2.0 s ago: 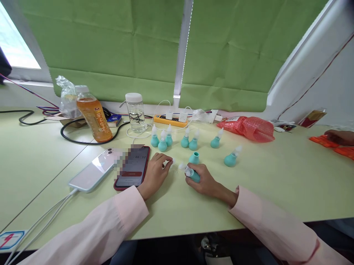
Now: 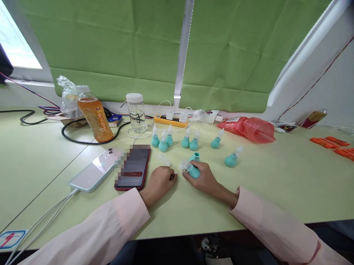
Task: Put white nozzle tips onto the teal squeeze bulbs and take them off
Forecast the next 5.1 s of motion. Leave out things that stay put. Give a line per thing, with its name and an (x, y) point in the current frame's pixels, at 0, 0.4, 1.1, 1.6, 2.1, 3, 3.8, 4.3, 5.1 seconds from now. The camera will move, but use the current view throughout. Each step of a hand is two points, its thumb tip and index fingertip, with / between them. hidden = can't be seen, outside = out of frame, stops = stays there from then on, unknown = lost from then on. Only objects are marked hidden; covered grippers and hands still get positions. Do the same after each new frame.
teal squeeze bulb: (194, 172) (191, 179) (190, 183) (211, 146) (206, 157) stops
teal squeeze bulb: (231, 160) (231, 160) (231, 160) (231, 160) (231, 160) (230, 158) (193, 181) (197, 174) (189, 184)
white nozzle tip: (240, 149) (240, 149) (240, 149) (240, 149) (240, 149) (237, 148) (181, 174) (178, 176) hidden
left hand: (175, 175)/(174, 182) (177, 168)/(177, 179) (184, 168)/(174, 181) (179, 177)/(178, 174) (174, 172)/(176, 166) (165, 171)/(168, 168) (182, 165)/(174, 183) (178, 179)/(177, 174) (180, 172)/(183, 172)
right hand: (184, 171)/(190, 173) (182, 181)/(186, 184) (180, 190)/(181, 191) (207, 146)/(207, 144) (202, 153)/(204, 150) (229, 154)/(231, 146) (187, 183)/(192, 185) (193, 170)/(192, 174) (181, 178)/(186, 179)

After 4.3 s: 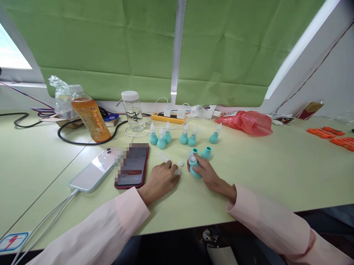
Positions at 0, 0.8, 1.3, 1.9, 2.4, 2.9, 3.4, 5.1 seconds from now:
teal squeeze bulb: (195, 169) (189, 180) (189, 177) (192, 169) (191, 172) (187, 180) (202, 159) (204, 162)
left hand: (178, 175)/(177, 170) (179, 169)/(182, 168) (177, 166)/(178, 168) (177, 169)/(180, 168) (175, 164)/(178, 163) (180, 167)/(173, 181) (180, 166)/(174, 175) (177, 174)/(184, 171)
right hand: (192, 166)/(191, 169) (181, 174)/(186, 175) (182, 170)/(187, 172) (187, 163)/(190, 164) (186, 171)/(185, 170) (180, 183)/(178, 183) (198, 157)/(197, 159) unknown

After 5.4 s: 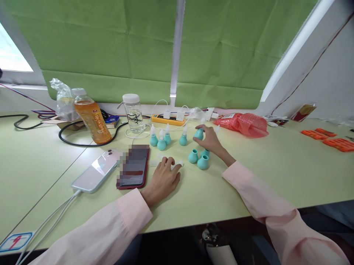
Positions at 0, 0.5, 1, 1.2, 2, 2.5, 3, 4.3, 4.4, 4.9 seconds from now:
teal squeeze bulb: (199, 135) (190, 185) (197, 167) (194, 170) (190, 176) (190, 176) (191, 176) (201, 166) (200, 168) (189, 179)
white nozzle tip: (189, 145) (177, 175) (182, 176) hidden hidden hidden hidden hidden hidden hidden
left hand: (179, 173)/(182, 166) (178, 164)/(170, 180) (184, 177)/(181, 174) (177, 172)/(182, 170) (179, 166)/(178, 165) (176, 169)/(180, 165) (178, 167)/(180, 169) (173, 165)/(173, 167) (172, 167)/(173, 170) (182, 170)/(174, 181)
right hand: (196, 137)/(196, 129) (190, 191)/(189, 194) (193, 172)/(193, 160) (187, 174)/(191, 162) (187, 165)/(180, 168) (187, 164)/(182, 170) (187, 164)/(182, 170) (195, 161)/(188, 160) (191, 165)/(186, 162) (178, 185)/(177, 184)

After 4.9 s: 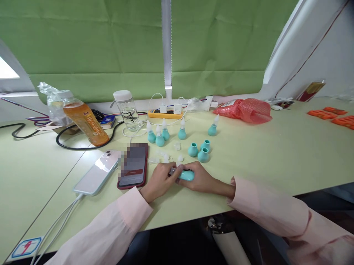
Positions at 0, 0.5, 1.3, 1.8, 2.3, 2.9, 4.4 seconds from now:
teal squeeze bulb: (187, 175) (187, 177) (207, 139) stops
teal squeeze bulb: (212, 130) (212, 130) (212, 130) (211, 131) (217, 143) (194, 181) (191, 174)
white nozzle tip: (217, 119) (217, 119) (217, 119) (216, 119) (221, 121) (175, 171) hidden
left hand: (181, 166)/(174, 177) (180, 163)/(171, 179) (175, 168)/(180, 160) (177, 169)/(180, 161) (179, 167)/(178, 162) (175, 160)/(170, 177) (180, 171)/(184, 173)
right hand: (178, 181)/(177, 180) (178, 189)/(177, 186) (206, 134)/(206, 131) (213, 125)/(211, 123) (212, 144)/(210, 138) (196, 188)/(184, 187) (192, 178)/(183, 177)

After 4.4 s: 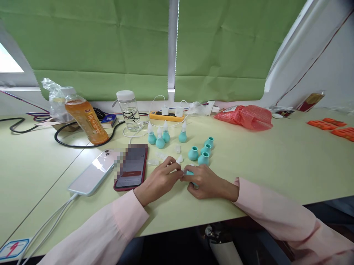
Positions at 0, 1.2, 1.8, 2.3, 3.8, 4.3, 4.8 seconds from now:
teal squeeze bulb: (191, 178) (192, 181) (192, 185) (195, 190) hidden hidden (216, 143)
teal squeeze bulb: (183, 138) (183, 138) (183, 138) (183, 138) (183, 138) (202, 132) (189, 188)
white nozzle tip: (184, 126) (184, 126) (184, 126) (184, 126) (184, 126) (202, 104) (162, 169)
left hand: (180, 175)/(184, 177) (175, 165)/(178, 168) (184, 171)/(173, 187) (186, 171)/(173, 188) (182, 185)/(178, 180) (173, 169)/(176, 168) (172, 155)/(165, 176)
right hand: (192, 183)/(182, 181) (191, 188)/(183, 175) (183, 192)/(184, 175) (187, 200)/(183, 174) (184, 143)/(179, 132) (196, 136)/(191, 126) (185, 193)/(177, 195)

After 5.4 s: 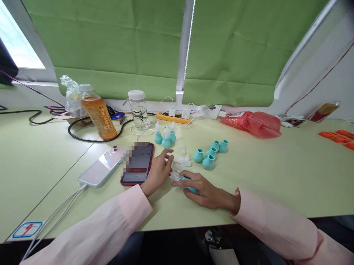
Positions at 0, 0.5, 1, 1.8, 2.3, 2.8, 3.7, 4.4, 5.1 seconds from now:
teal squeeze bulb: (190, 185) (201, 177) (200, 179) (196, 180) (197, 178) (198, 175) (196, 188) (203, 192) (191, 181)
left hand: (174, 157)/(175, 154) (185, 175)/(194, 171) (185, 175)/(186, 177) (182, 173)/(180, 176) (183, 171)/(187, 166) (182, 170)/(188, 168) (184, 173)/(178, 188) (183, 175)/(185, 197) (183, 173)/(177, 185)
right hand: (186, 191)/(172, 188) (196, 180)/(185, 183) (196, 182)/(184, 185) (193, 182)/(181, 182) (193, 180)/(182, 180) (193, 178)/(182, 175) (185, 194)/(177, 195) (195, 198)/(183, 198) (181, 189)/(180, 182)

